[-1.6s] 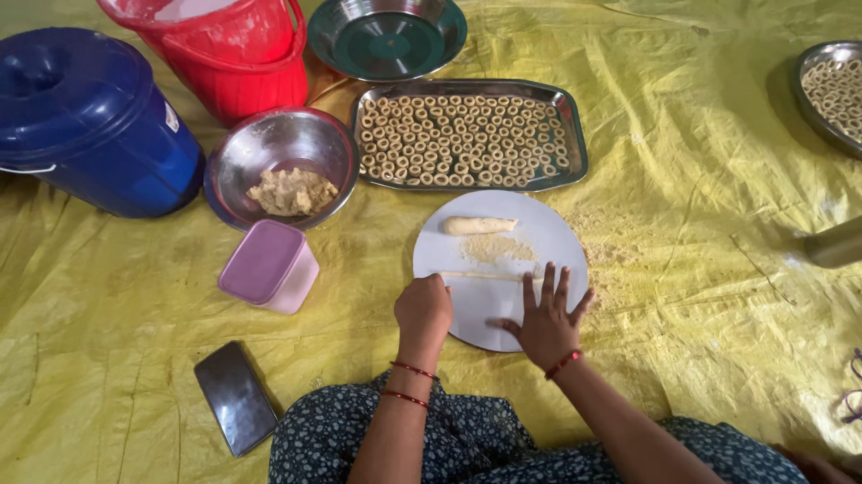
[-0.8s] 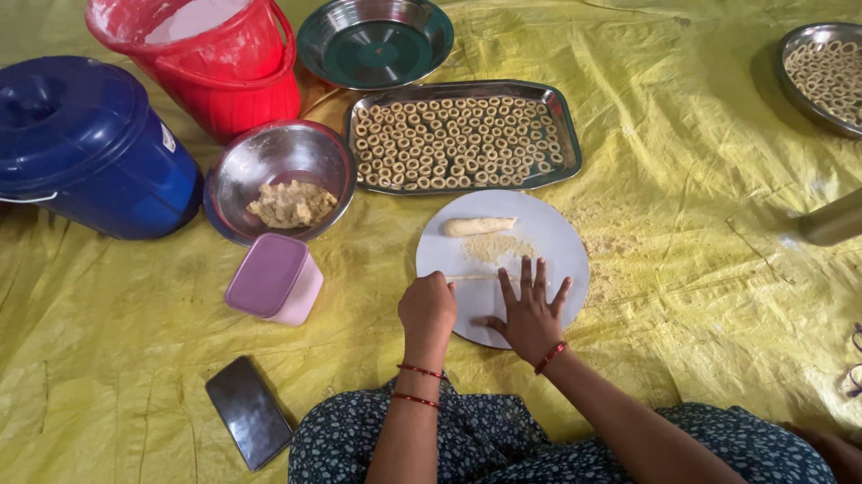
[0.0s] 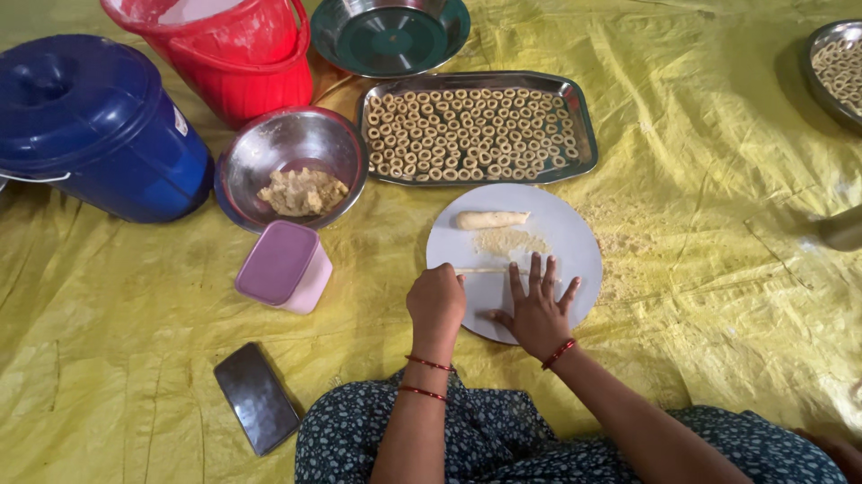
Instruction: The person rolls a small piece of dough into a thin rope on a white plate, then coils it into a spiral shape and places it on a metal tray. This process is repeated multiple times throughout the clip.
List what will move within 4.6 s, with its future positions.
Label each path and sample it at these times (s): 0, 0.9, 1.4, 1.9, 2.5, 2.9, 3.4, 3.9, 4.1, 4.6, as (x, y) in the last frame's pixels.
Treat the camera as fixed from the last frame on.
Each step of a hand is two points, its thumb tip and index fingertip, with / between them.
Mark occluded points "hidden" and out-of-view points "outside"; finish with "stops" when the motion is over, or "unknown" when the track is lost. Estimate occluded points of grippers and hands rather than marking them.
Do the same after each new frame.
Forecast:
thin dough rope: (493, 270) (501, 277) (507, 274) (521, 288) (498, 285) (498, 266) (506, 275) stops
left hand: (463, 277)/(450, 285) (461, 274)/(449, 282) (458, 273)/(448, 283) (474, 282)/(461, 288) (521, 286)/(529, 293) (507, 271)/(502, 260) (516, 280)/(513, 270) (514, 281)/(515, 276) (515, 283)/(515, 278) (519, 290)/(510, 281)
right hand: (488, 318)/(517, 270) (466, 310)/(485, 263) (460, 310)/(483, 262) (567, 288)/(573, 274) (543, 291)/(542, 285) (547, 289)/(537, 281) (533, 291)/(528, 278) (532, 289)/(530, 270) (533, 294)/(528, 275) (531, 294)/(528, 277)

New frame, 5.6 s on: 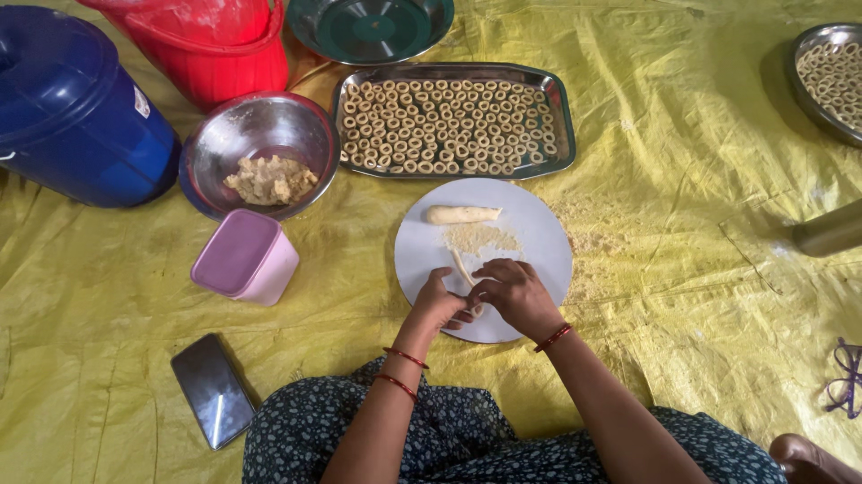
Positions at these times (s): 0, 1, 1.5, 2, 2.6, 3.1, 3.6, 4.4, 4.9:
small dough ring: hidden (474, 285) (464, 290) (503, 241) (555, 168) stops
left hand: (478, 301)/(450, 273) (469, 276)/(469, 267) (462, 274)/(465, 270) (436, 264)/(440, 249) (439, 252)/(443, 240) (440, 251)/(444, 241) (437, 247)/(441, 234) (114, 297)/outside (52, 376)/outside
right hand: (479, 297)/(478, 297) (491, 281)/(485, 262) (477, 297)/(473, 288) (510, 246)/(513, 235) (553, 168)/(567, 160) (563, 158)/(575, 158) (561, 176)/(566, 176) (585, 322)/(583, 309) (578, 313)/(579, 301)

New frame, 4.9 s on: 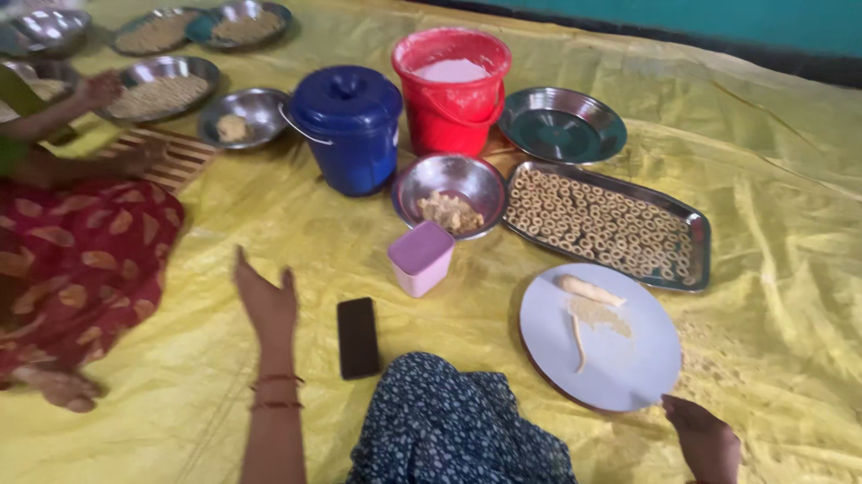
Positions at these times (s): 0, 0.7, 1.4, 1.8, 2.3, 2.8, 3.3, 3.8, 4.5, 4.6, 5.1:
thin dough rope: (578, 337) (578, 337) (578, 337) (578, 337) (571, 340) (572, 325) (571, 325) (576, 323) (582, 318) stops
left hand: (289, 269)/(236, 248) (438, 474)/(446, 444) (374, 442)/(376, 431) outside/(346, 477) (545, 324)/(534, 310) (556, 335)/(560, 339) (562, 323)/(567, 324) (570, 316)/(576, 317) (575, 322)/(578, 315) stops
right hand: (666, 402)/(669, 393) (654, 403)/(656, 391) (657, 410)/(657, 397) (624, 411)/(619, 399) (584, 378)/(572, 357) (581, 340)/(580, 328) (589, 335)/(596, 322) (588, 330)/(587, 321) (586, 333)/(584, 324) (587, 334)/(586, 325) (589, 333)/(598, 315)

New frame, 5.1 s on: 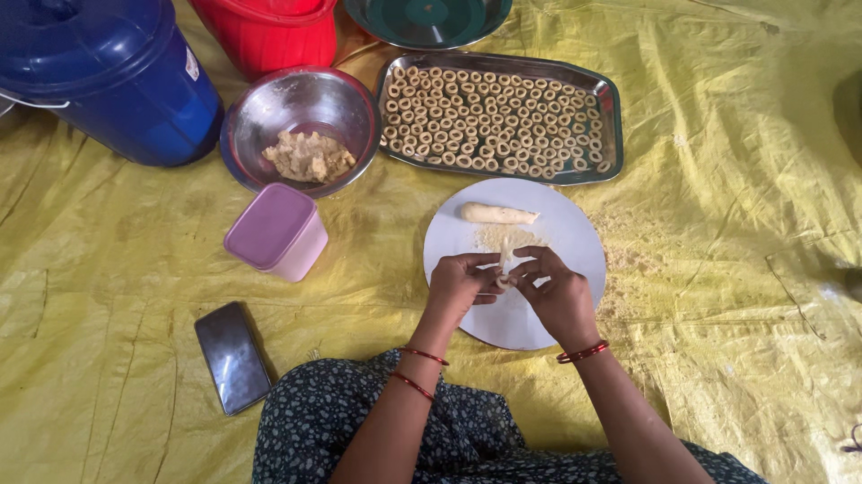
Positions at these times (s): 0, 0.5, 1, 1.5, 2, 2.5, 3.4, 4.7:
thin dough rope: (505, 259) (506, 272) hidden hidden hidden (525, 276) (532, 240) (532, 240)
small dough ring: hidden hidden (506, 299) (502, 294) (499, 288) (496, 293) (500, 279) (509, 283)
left hand: (497, 267)/(501, 260) (502, 276)/(496, 258) (505, 283)/(496, 261) (505, 285)/(496, 264) (498, 280)/(495, 262) (501, 280)/(503, 280) (496, 267)/(500, 271) (501, 281)/(502, 260)
right hand: (513, 278)/(520, 254) (518, 276)/(517, 258) (514, 300)/(502, 285) (512, 294)/(504, 280) (510, 291)/(502, 275) (527, 281)/(521, 273) (513, 277)/(516, 268) (527, 279)/(517, 253)

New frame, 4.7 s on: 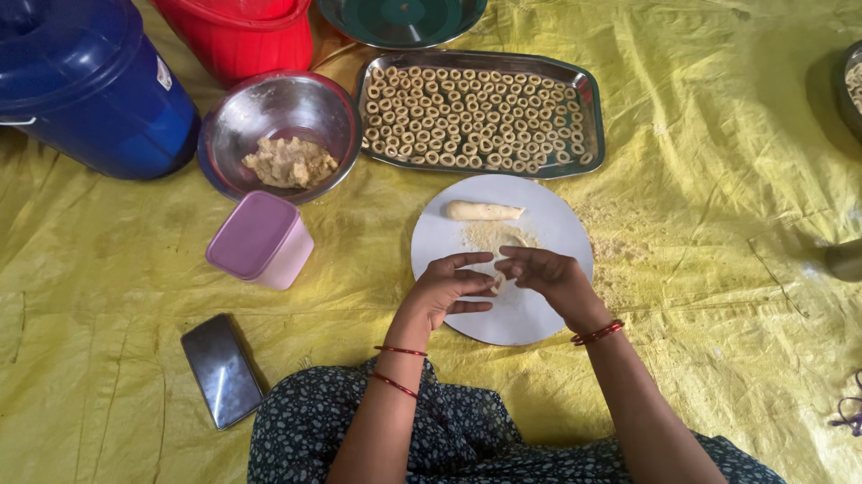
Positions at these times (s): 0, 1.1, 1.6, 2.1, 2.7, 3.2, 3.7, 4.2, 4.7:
small dough ring: (497, 282) (485, 274) (495, 273) (495, 271) (491, 274) (580, 158) (550, 165) (558, 162) (562, 164)
left hand: (489, 280)/(489, 259) (489, 272)/(483, 251) (485, 265)/(487, 256) (484, 264)/(488, 254) (463, 249)/(467, 241) (462, 252)/(468, 242) (466, 251)/(472, 241) stops
right hand: (515, 277)/(504, 252) (524, 265)/(518, 247) (505, 279)/(500, 256) (532, 260)/(526, 247) (498, 277)/(499, 269) (582, 152)/(588, 152) (555, 163)/(562, 158) (587, 166)/(587, 166) (568, 156)/(571, 155)

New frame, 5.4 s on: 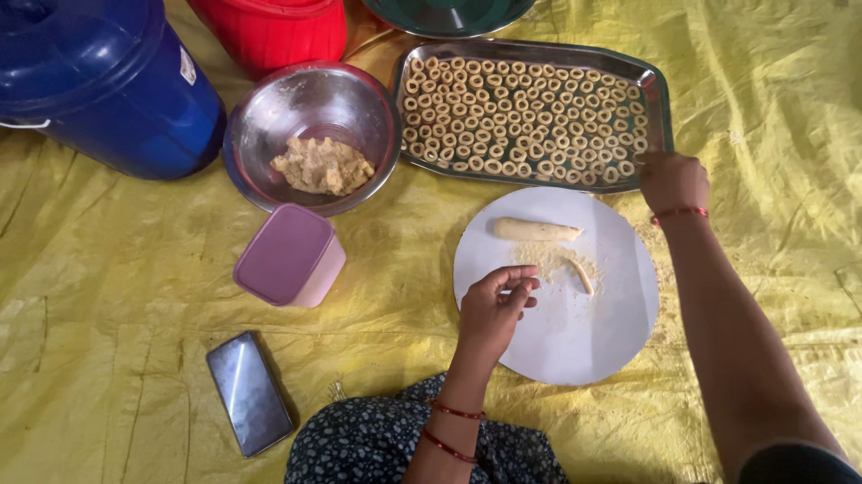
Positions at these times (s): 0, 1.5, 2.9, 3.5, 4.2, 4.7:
thin dough rope: (579, 272) (551, 297) (551, 323) (550, 310) stops
left hand: (528, 284)/(535, 273) (533, 292)/(539, 284) (542, 306)/(536, 283) (539, 299)/(542, 291) (543, 305)/(540, 286) (539, 288)/(543, 284)
right hand: (641, 169)/(637, 165) (569, 302)/(561, 283) (562, 313)/(561, 294) (555, 312)/(555, 293) (573, 300)/(568, 281) (569, 300)/(565, 283)

